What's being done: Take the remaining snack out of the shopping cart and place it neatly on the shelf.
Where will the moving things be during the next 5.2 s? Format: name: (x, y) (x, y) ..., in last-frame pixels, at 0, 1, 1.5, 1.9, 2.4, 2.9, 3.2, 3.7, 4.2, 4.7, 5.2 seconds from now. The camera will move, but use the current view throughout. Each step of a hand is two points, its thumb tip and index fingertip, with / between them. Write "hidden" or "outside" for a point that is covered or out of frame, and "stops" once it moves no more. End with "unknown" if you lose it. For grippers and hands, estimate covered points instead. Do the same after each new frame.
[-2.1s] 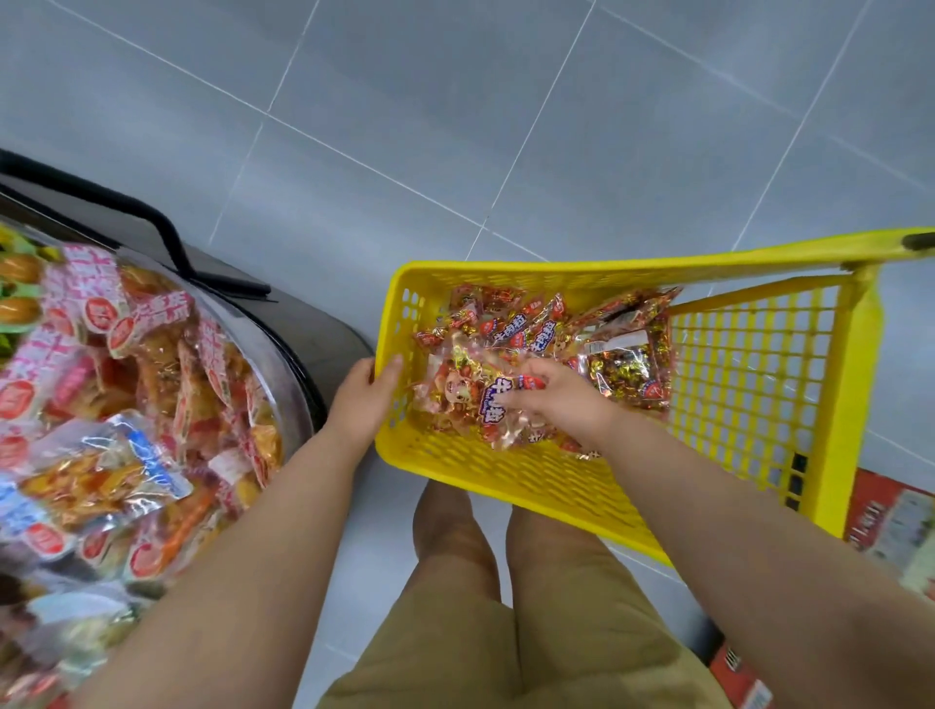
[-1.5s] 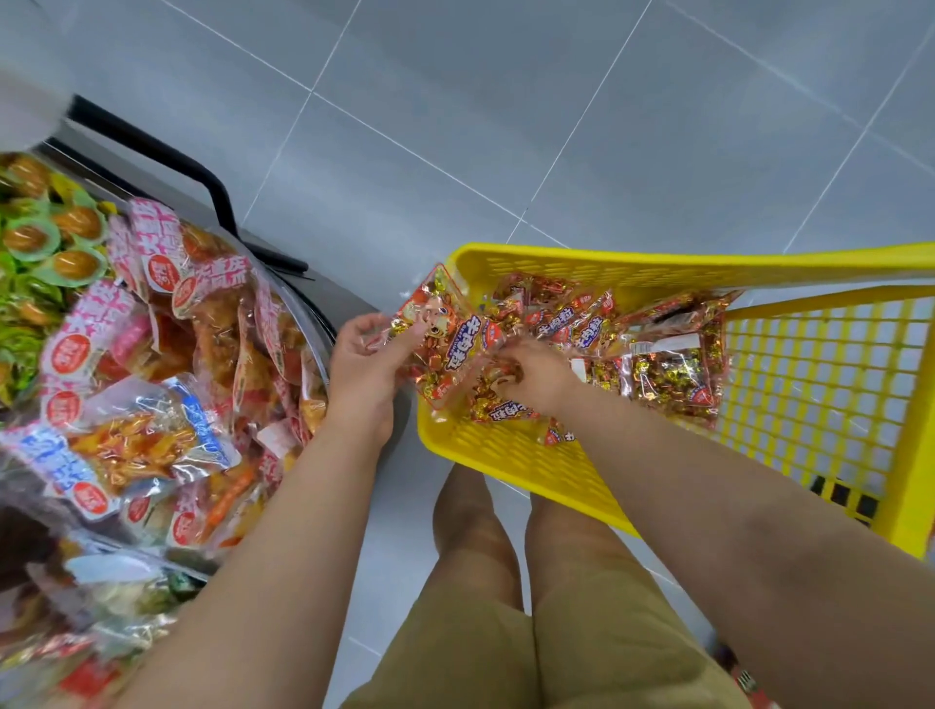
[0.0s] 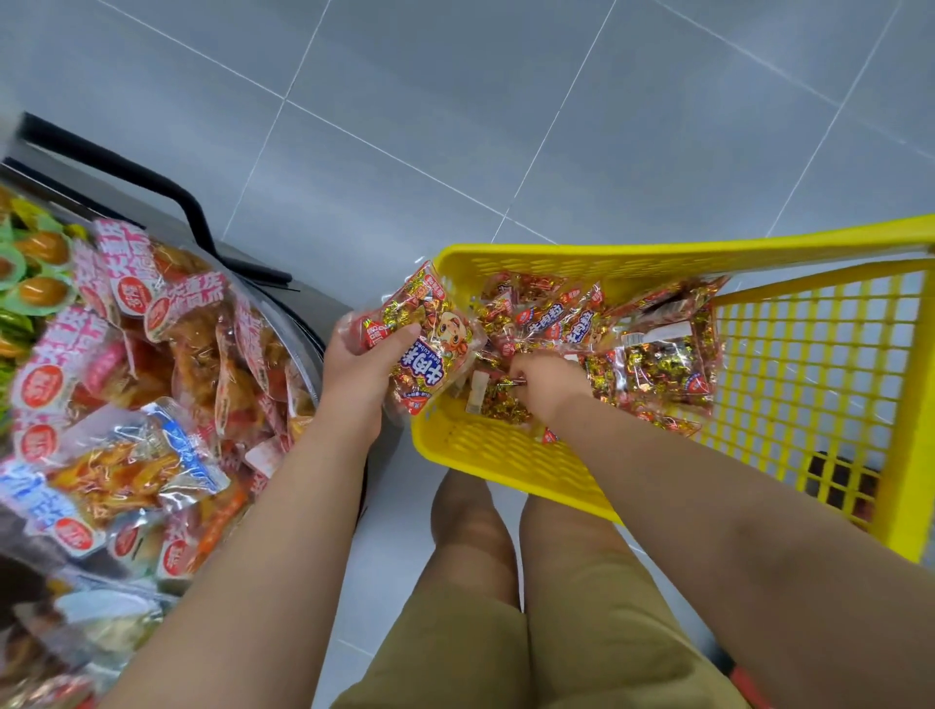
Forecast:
red and gold snack packet: (397, 325) (141, 690) outside outside outside outside outside outside outside outside outside
red and gold snack packet: (427, 351) (159, 666) outside outside outside outside outside outside outside outside outside
red and gold snack packet: (544, 392) (304, 540) outside outside outside outside outside stops
left hand: (417, 326)/(385, 313) outside/(19, 607) outside outside unknown
right hand: (516, 383)/(514, 370) (379, 469)/(293, 537) outside outside outside outside outside outside outside outside outside

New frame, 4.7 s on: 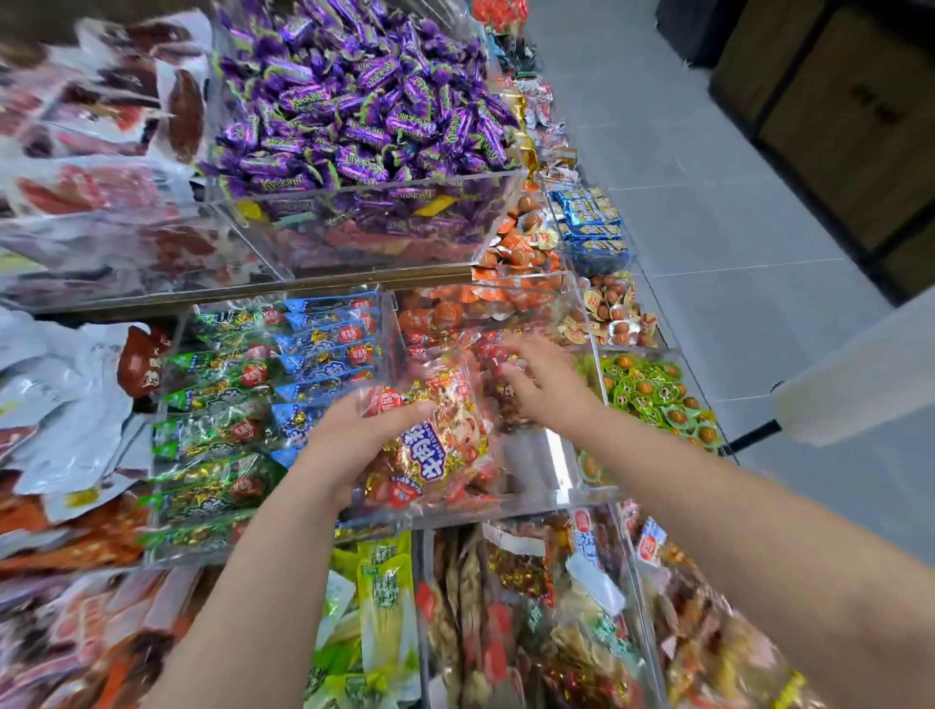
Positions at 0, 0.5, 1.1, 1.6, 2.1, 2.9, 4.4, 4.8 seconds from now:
red and gold snack packet: (421, 439) (435, 469) (432, 446) (418, 433) (426, 417) (456, 426) (524, 412) (518, 411)
red and gold snack packet: (432, 434) (465, 396) (527, 431) (524, 396) (520, 378) stops
left hand: (442, 407)/(408, 392) (447, 433)/(423, 414) (460, 409)/(428, 405) (426, 386)/(405, 390) (433, 368)/(411, 376) (447, 370)/(453, 379) (416, 416)/(341, 352) (413, 418)/(341, 356)
right hand: (497, 365)/(493, 343) (484, 399)/(516, 372) (518, 438)/(522, 402) (542, 407)/(524, 378) (531, 412)/(515, 350) (443, 422)/(448, 345) (550, 414)/(528, 404) (533, 432)/(511, 365)

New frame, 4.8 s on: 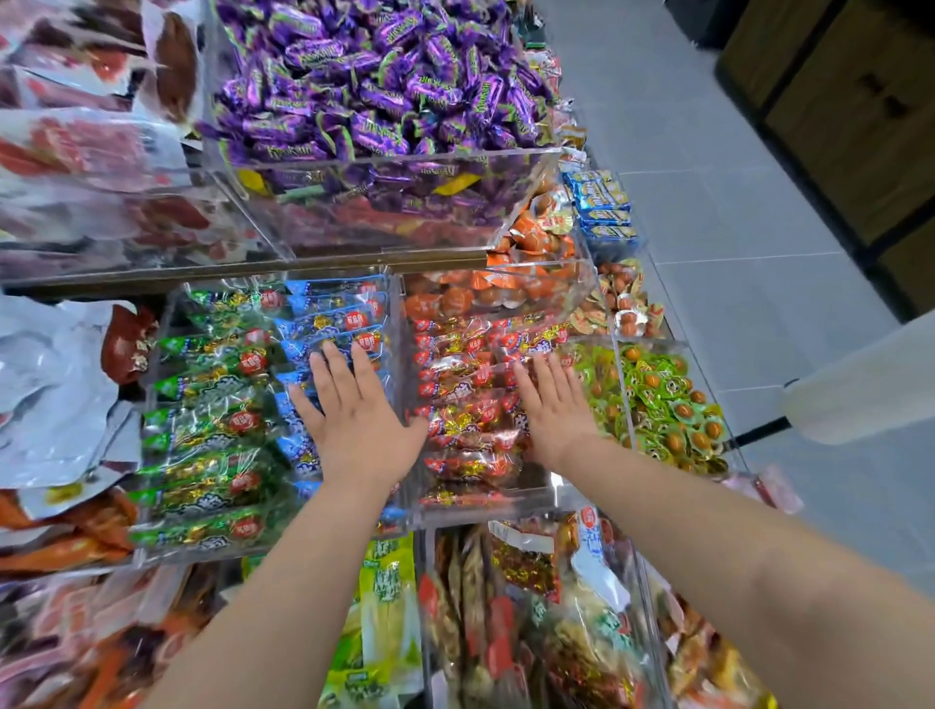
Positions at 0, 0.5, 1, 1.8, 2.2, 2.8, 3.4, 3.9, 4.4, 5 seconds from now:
red and gold snack packet: hidden hidden hidden hidden outside outside outside outside outside (853, 704)
left hand: (421, 411)/(347, 344) (417, 415)/(346, 346) (424, 406)/(362, 345) outside outside outside (801, 684)/(815, 694) (781, 654)/(762, 647) (782, 653)/(768, 650) outside/(874, 693)
right hand: (542, 426)/(525, 357) (549, 411)/(524, 342) (530, 445)/(533, 383) outside outside outside outside outside outside outside

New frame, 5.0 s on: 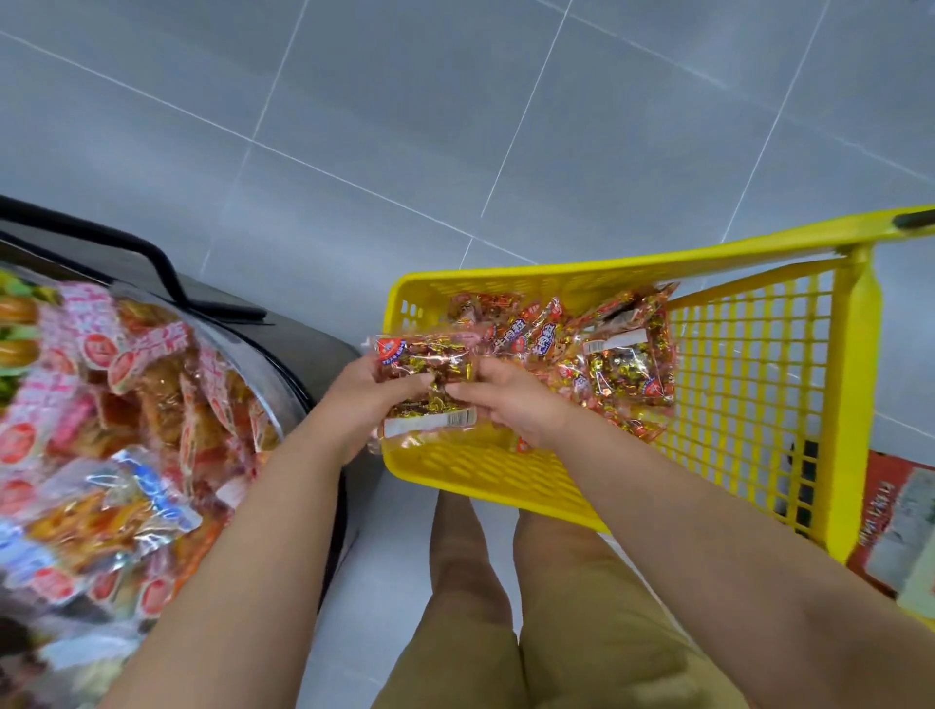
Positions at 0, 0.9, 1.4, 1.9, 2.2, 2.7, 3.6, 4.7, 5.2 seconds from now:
red and gold snack packet: (427, 384) (389, 377) (471, 370) (485, 385) (483, 388) (475, 401) (323, 513) outside outside
red and gold snack packet: hidden (497, 351) (486, 355) (494, 372) (491, 375) (485, 390) (321, 507) outside outside
red and gold snack packet: (624, 367) (624, 367) (624, 367) (617, 360) (610, 363) (593, 377) (478, 468) hidden outside
left hand: (433, 379)/(427, 358) (401, 360)/(389, 346) (493, 353)/(473, 325) (500, 367)/(478, 345) (498, 369)/(474, 346) (491, 383)/(473, 360) (338, 510)/(297, 476) outside outside
right hand: (444, 383)/(443, 373) (505, 361)/(521, 342) (525, 351)/(522, 357) (604, 375)/(653, 343) (599, 380)/(646, 343) (563, 386)/(602, 351) (481, 461)/(469, 375) outside outside

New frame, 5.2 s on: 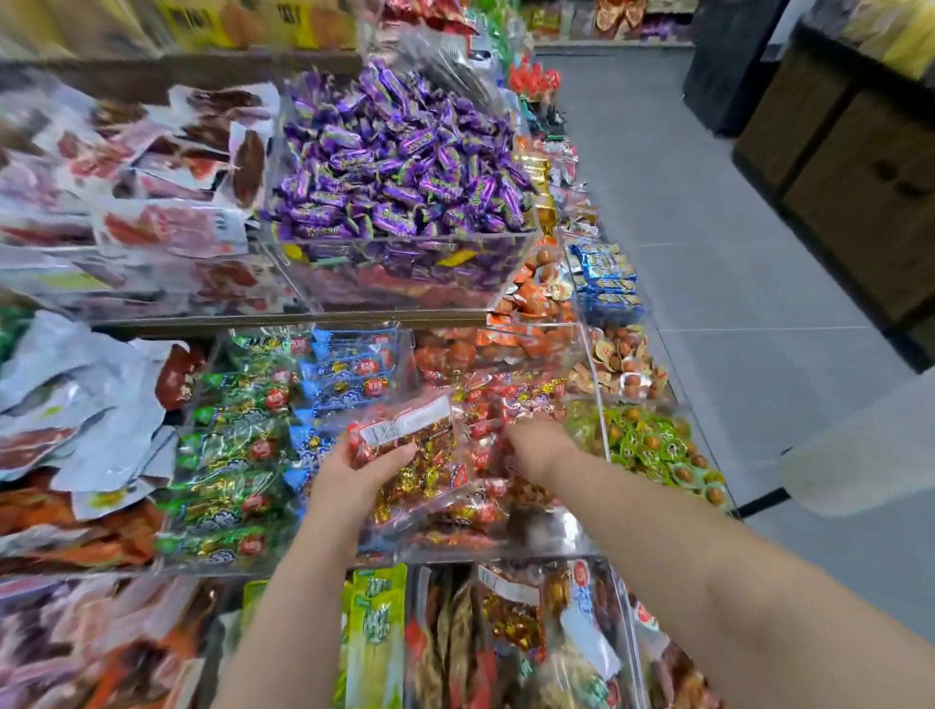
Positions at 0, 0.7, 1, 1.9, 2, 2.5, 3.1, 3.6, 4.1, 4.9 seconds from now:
red and gold snack packet: (409, 463) (414, 461) (413, 459) (465, 494) (446, 481) (447, 468) (432, 446) (419, 450) (421, 453) (428, 433)
red and gold snack packet: (413, 455) (411, 443) (410, 439) (486, 489) (520, 517) (550, 642) (549, 487) (529, 481) (524, 487) (524, 487)
left hand: (424, 446)/(392, 430) (416, 442)/(395, 423) (420, 444)/(395, 423) (490, 461)/(464, 431) (464, 444)/(430, 425) (475, 487)/(453, 468) (440, 438)/(422, 425) (424, 443)/(409, 431) (428, 447)/(415, 429) (409, 426)/(398, 413)
right hand: (518, 452)/(510, 445) (538, 490)/(503, 424) (548, 471)/(502, 410) (534, 467)/(538, 457) (559, 467)/(583, 438) (590, 557)/(558, 498) (571, 475)/(566, 440) (547, 507)/(529, 444) (551, 487)/(501, 431) (487, 483)/(503, 387)

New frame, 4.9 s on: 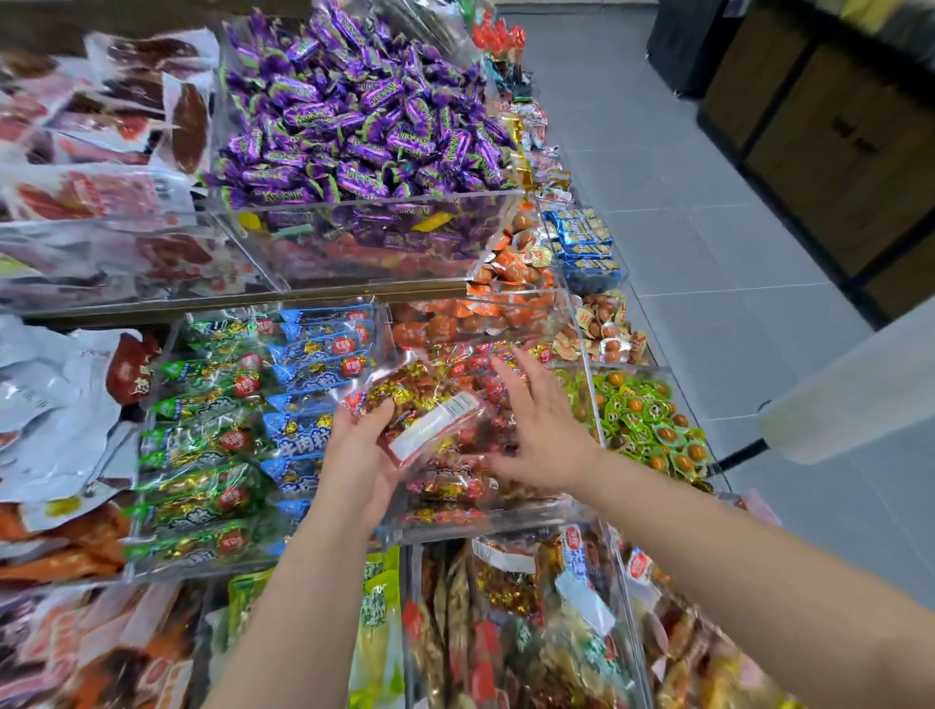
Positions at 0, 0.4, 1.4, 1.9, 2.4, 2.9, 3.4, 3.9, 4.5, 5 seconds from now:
red and gold snack packet: (413, 411) (462, 396) (465, 405) (510, 416) (520, 453) (522, 460) (521, 458) (521, 458) (521, 458) hidden
left hand: (393, 404)/(380, 392) (414, 375)/(427, 397) (441, 421)/(433, 396) (436, 417)/(410, 362) (407, 432)/(341, 365) (407, 434)/(342, 366) (404, 434)/(343, 368) (404, 435)/(344, 369) (598, 547)/(611, 543) outside
right hand: (478, 458)/(490, 357) (505, 407)/(490, 370) (506, 419)/(547, 369) (523, 438)/(546, 396) (527, 494)/(498, 461) (523, 495)/(505, 464) (503, 481)/(511, 382) (505, 493)/(506, 397) (701, 613)/(689, 610) outside

